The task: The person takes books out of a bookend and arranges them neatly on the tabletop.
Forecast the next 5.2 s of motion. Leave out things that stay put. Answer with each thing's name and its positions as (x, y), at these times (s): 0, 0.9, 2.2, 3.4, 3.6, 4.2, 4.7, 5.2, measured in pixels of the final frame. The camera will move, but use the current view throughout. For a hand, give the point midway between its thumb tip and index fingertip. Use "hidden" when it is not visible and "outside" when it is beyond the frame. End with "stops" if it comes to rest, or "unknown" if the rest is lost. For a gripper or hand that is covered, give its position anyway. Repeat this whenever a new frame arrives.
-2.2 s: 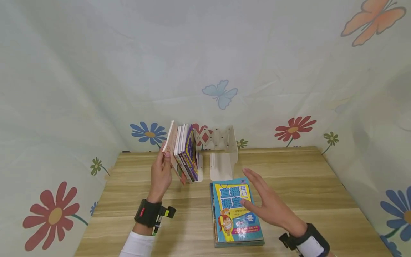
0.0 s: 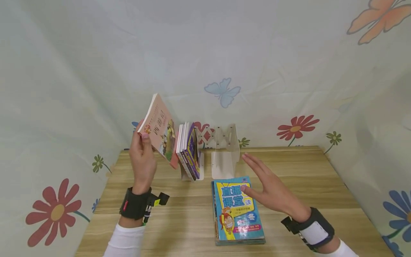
pink Journey to the West book: (161, 131) (170, 133) (203, 159) (220, 178) (220, 179) (221, 181) (222, 181) (226, 179)
left hand: (152, 126) (145, 127) (174, 144) (187, 150) (187, 151) (189, 152) (191, 153) (198, 159)
right hand: (245, 171) (245, 171) (242, 167) (247, 163) (247, 165) (245, 169) (247, 170) (250, 171)

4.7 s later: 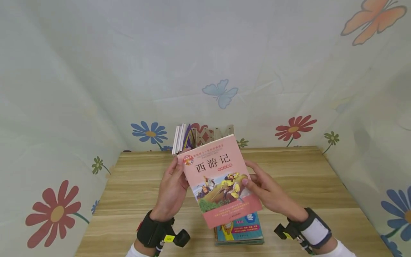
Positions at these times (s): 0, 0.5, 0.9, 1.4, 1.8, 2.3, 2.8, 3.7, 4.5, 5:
pink Journey to the West book: (220, 181) (223, 179) (227, 174) (232, 179) (235, 185) (237, 192) (237, 195) (237, 201) (237, 207) (236, 207)
left hand: (189, 154) (195, 159) (207, 175) (212, 180) (217, 185) (218, 188) (215, 189) (214, 194) (216, 198) (216, 198)
right hand: (244, 170) (247, 171) (252, 168) (255, 172) (257, 176) (257, 182) (257, 187) (257, 194) (258, 199) (258, 198)

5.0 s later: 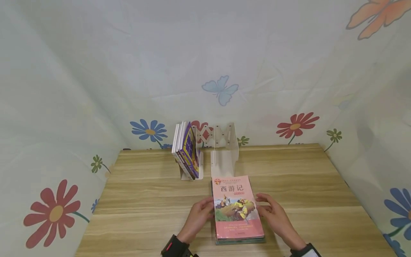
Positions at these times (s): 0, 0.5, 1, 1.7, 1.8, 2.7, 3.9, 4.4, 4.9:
left hand: (216, 197) (216, 197) (214, 197) (207, 190) (207, 189) (201, 186) (177, 162) (176, 155) (179, 150)

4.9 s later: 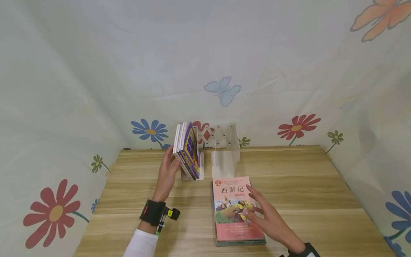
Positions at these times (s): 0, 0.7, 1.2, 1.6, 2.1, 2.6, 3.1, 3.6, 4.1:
beige and blue book with yellow title: (179, 151) (179, 151) (179, 153) (178, 154) (175, 151) (174, 148) (172, 146) (169, 142) (165, 137)
left hand: (180, 151) (182, 146) (180, 148) (178, 148) (175, 145) (173, 143) (170, 140) (166, 136) (160, 133)
right hand: (247, 196) (247, 195) (247, 195) (248, 194) (247, 194) (247, 193) (246, 190) (245, 184) (246, 183)

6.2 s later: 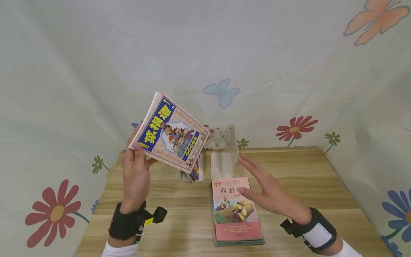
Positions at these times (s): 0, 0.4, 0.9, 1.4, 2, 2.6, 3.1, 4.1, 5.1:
beige and blue book with yellow title: (171, 133) (182, 142) (194, 154) (207, 168) (213, 181) (215, 187) (216, 184) (228, 180) (233, 196)
left hand: (145, 135) (157, 141) (168, 149) (180, 156) (182, 162) (184, 165) (185, 165) (214, 190) (216, 199)
right hand: (241, 173) (239, 171) (240, 169) (242, 167) (241, 169) (240, 178) (242, 177) (254, 176) (252, 193)

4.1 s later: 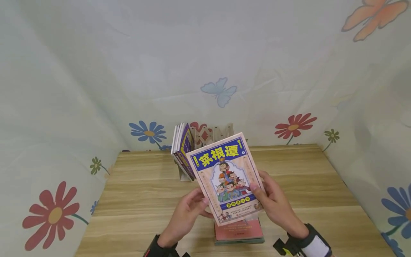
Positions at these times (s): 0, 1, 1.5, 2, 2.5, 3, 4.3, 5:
beige and blue book with yellow title: (226, 179) (232, 196) (235, 199) (236, 202) (238, 203) (236, 204) stops
left hand: (213, 190) (215, 199) (214, 197) (215, 199) (216, 198) (217, 200) (214, 200) (194, 187)
right hand: (252, 176) (251, 192) (251, 194) (252, 198) (253, 199) (251, 200) (252, 200) (251, 196)

